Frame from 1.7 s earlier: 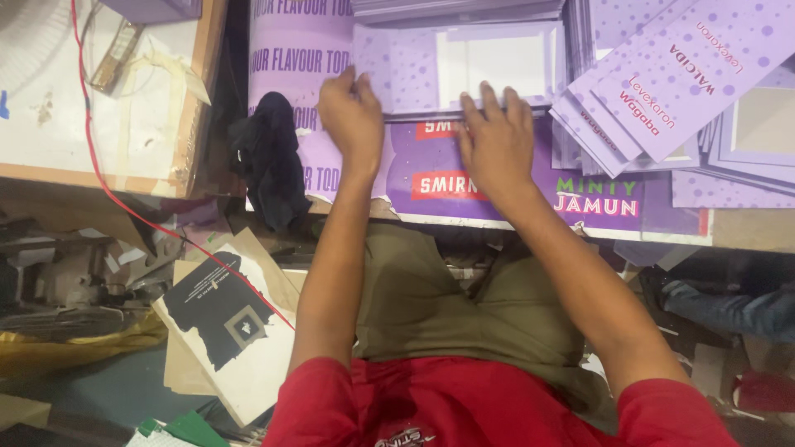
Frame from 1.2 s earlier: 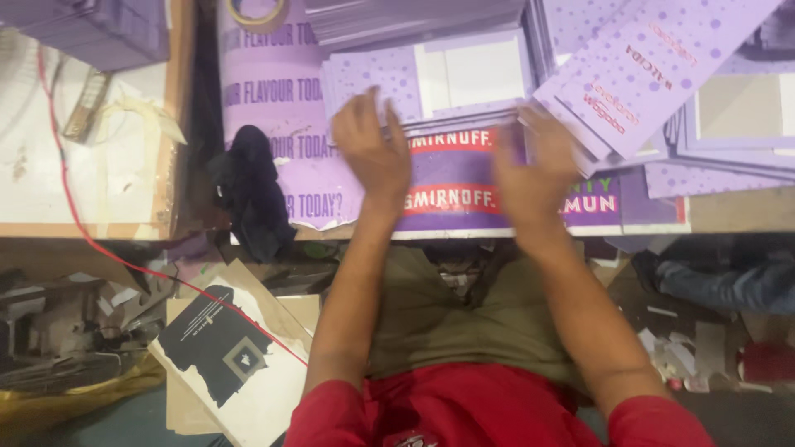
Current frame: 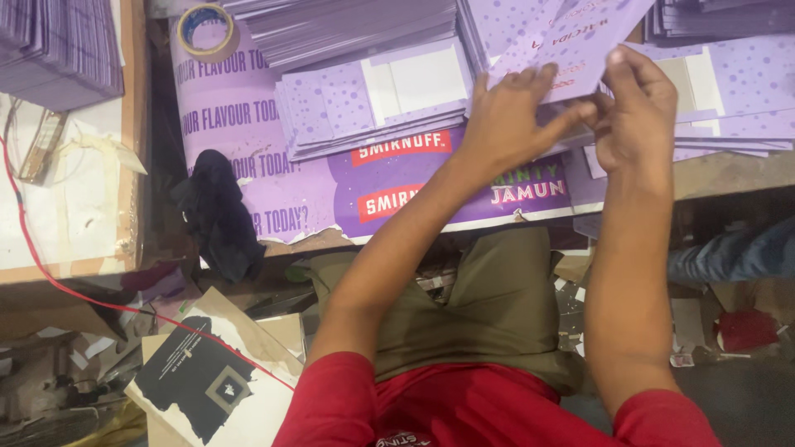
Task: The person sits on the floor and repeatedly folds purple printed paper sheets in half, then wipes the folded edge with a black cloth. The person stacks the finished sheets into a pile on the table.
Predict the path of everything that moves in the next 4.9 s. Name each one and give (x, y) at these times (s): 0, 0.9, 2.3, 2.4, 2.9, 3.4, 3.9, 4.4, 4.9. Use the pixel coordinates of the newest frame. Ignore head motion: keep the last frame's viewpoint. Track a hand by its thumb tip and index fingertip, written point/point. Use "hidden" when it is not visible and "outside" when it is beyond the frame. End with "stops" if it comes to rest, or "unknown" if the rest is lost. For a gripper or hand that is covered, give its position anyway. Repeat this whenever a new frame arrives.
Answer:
black cloth: (220, 214) (220, 214) (209, 189) (206, 195) (286, 220) (274, 233) (245, 229) (252, 250) (269, 245)
purple printed sheet: (578, 35) (560, 39) (372, 203) (372, 200) (372, 210) (375, 211) (360, 219) (356, 219) (370, 218)
left hand: (589, 112)/(553, 61) (559, 25)/(557, 37) (238, 205)/(206, 185) (220, 201)/(191, 179) (321, 218)/(315, 209) (308, 219)/(300, 212) (323, 235)/(310, 218) (275, 233)/(266, 232) (303, 230)/(294, 223)
right hand: (617, 57)/(613, 53) (580, 18)/(587, 23) (444, 198)/(439, 188) (444, 199)/(440, 190) (442, 204)/(437, 195) (446, 200)/(436, 189) (439, 202)/(413, 194) (458, 208)/(418, 188) (468, 210)/(424, 185)

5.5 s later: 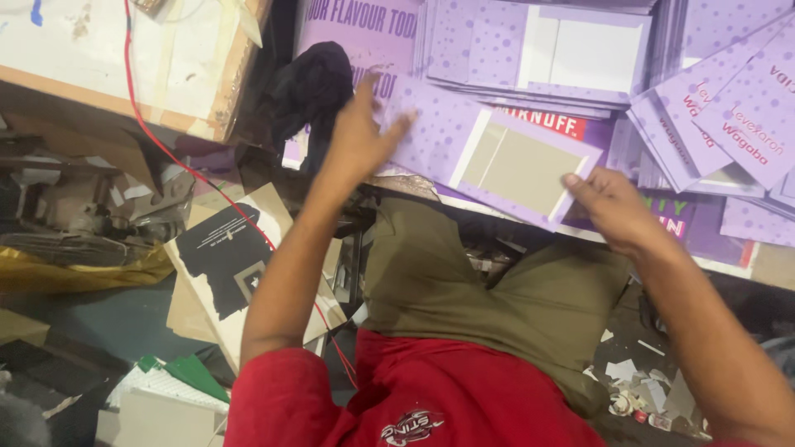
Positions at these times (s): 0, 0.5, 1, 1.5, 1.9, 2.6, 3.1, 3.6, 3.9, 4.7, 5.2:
stack of folded purple sheets: (534, 56) (534, 56) (534, 56) (534, 56) (534, 56) (534, 56) (534, 56) (555, 51) (503, 86) (492, 98) (499, 89)
purple printed sheet: (484, 151) (472, 141) (486, 151) (479, 157) (458, 154) (474, 95) (540, 52) (547, 47) hidden hidden hidden
left hand: (402, 114)/(369, 68) (414, 130)/(397, 100) (454, 132)/(448, 86) (451, 151)/(435, 138) (371, 151)/(367, 143) (387, 104)/(380, 70) (481, 39)/(420, 15) (483, 29)/(472, 14) (403, 109)/(379, 69) (416, 127)/(398, 93) (408, 123)/(396, 99)
right hand: (566, 175)/(552, 180) (466, 187)/(457, 153) (472, 200)/(464, 174) (440, 203)/(423, 161) (439, 197)/(427, 160) (516, 169)/(501, 147) (532, 117)/(565, 71) (540, 112)/(573, 68) (534, 117)/(631, 58) (537, 120)/(583, 82) (535, 125)/(569, 103)

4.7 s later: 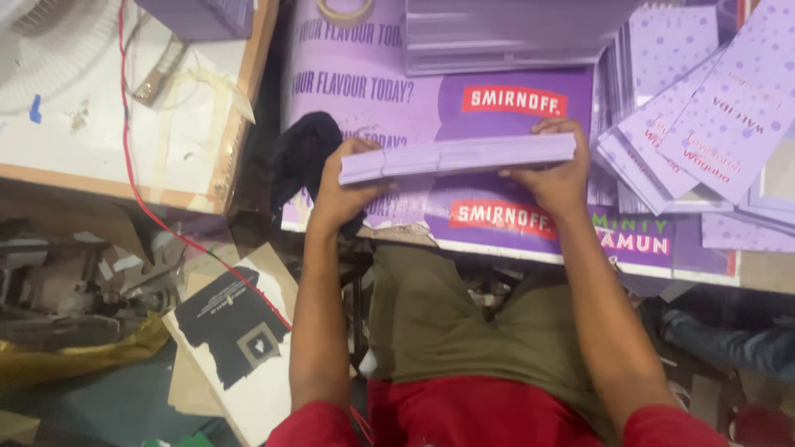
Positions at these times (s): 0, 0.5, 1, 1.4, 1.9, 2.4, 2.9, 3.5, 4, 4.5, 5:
stack of folded purple sheets: (457, 158) (459, 150) (590, 39) (451, 169) (471, 207) (492, 147) (456, 156) (448, 165) outside outside outside
left hand: (393, 182)/(374, 153) (386, 178)/(373, 158) (436, 67)/outside (394, 182)/(372, 144) (417, 184)/(441, 165) (397, 197)/(355, 134) (384, 175)/(358, 140) (394, 193)/(371, 164) outside outside outside
right hand: (501, 167)/(536, 132) (500, 171)/(526, 149) (670, 66)/(700, 27) (517, 209)/(532, 177) (480, 260)/(548, 148) (563, 157)/(559, 121) (502, 174)/(538, 130) (492, 194)/(513, 170) outside outside outside

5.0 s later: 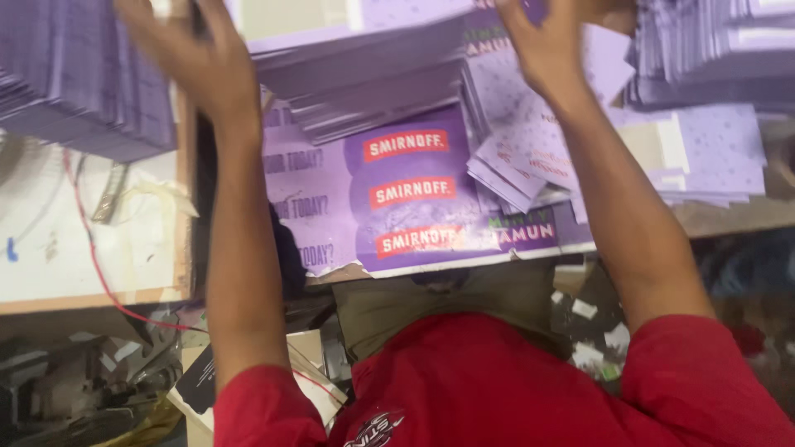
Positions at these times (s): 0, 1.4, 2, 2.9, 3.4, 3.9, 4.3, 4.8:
black cloth: (286, 255) (286, 255) (354, 237) (336, 242) (274, 230) stops
purple printed sheet: (578, 106) (384, 243) (386, 221) (381, 229) (376, 239) (370, 237) (373, 241) (380, 230)
left hand: outside (291, 254)/(282, 242) (391, 211)/(388, 192) (352, 214)/(348, 203) (331, 222)/(283, 214) (338, 231)/(321, 213) (333, 231)/(328, 234) (363, 245)/(351, 233)
right hand: (503, 4)/outside (463, 235)/(455, 215) (455, 220)/(450, 223) (439, 232)/(426, 224) (439, 256)/(408, 247) (392, 262)/(368, 239) (390, 267)/(368, 245) (374, 266)/(352, 244)

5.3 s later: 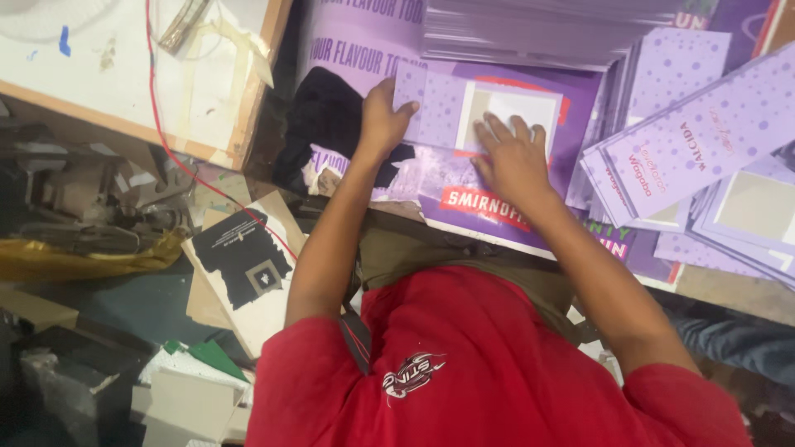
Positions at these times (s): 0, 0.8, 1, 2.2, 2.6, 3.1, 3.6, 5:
black cloth: (325, 122) (325, 122) (325, 122) (325, 122) (325, 122) (277, 101) (450, 186) (315, 138)
purple printed sheet: (472, 112) (489, 103) stops
purple printed sheet: (702, 134) (702, 134) (705, 135) (568, 107) (460, 194) (455, 179) (420, 173) (458, 183)
purple printed sheet: hidden hidden hidden (707, 132) (693, 123) stops
left hand: (416, 105)/(408, 82) (468, 107)/(455, 82) (630, 169)/(597, 128) (465, 108)/(456, 78) (378, 153)/(371, 134) (277, 113)/(269, 88) (453, 181)/(460, 158) (389, 144)/(374, 110)
right hand: (474, 163)/(474, 127) (606, 129)/(628, 102) (741, 112)/outside (780, 143)/(789, 135) (532, 220)/(551, 192) (518, 210)/(510, 211) (503, 212)/(494, 221) (499, 238)/(519, 205)

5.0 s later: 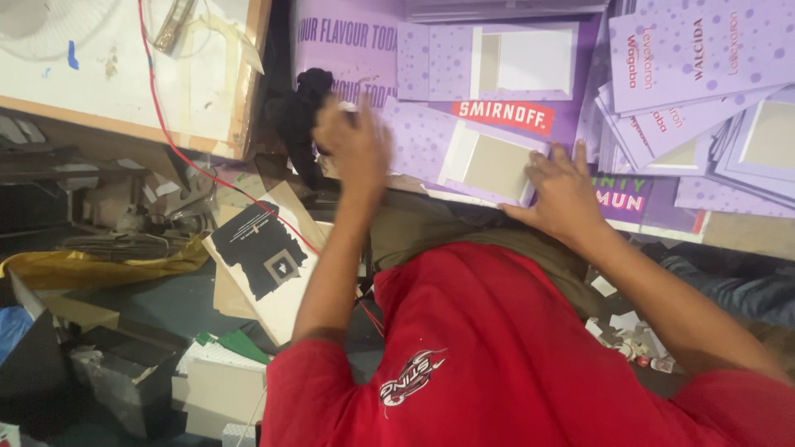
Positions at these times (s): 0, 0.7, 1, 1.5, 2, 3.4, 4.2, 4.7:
black cloth: (306, 118) (306, 118) (306, 118) (306, 118) (306, 118) (306, 118) (306, 120) (482, 168)
purple printed sheet: (457, 151) (498, 153) (457, 159) (469, 157) (482, 84) (475, 71) stops
purple printed sheet: (706, 56) (706, 56) (706, 56) (706, 56) (706, 56) (647, 44) (445, 161) (429, 152)
left hand: (381, 117)/(360, 83) (471, 151)/(463, 141) (390, 155)/(385, 141) (410, 161)/(404, 151) (399, 98)/(396, 85) (564, 43)/(556, 25) (329, 133)/(277, 113) (513, 185)/(512, 169)
right hand: (504, 205)/(523, 168) (461, 191)/(452, 166) (441, 196)/(419, 155) (431, 196)/(415, 155) (457, 195)/(464, 134) (759, 82)/outside (519, 180)/(518, 174) (519, 178)/(515, 182)

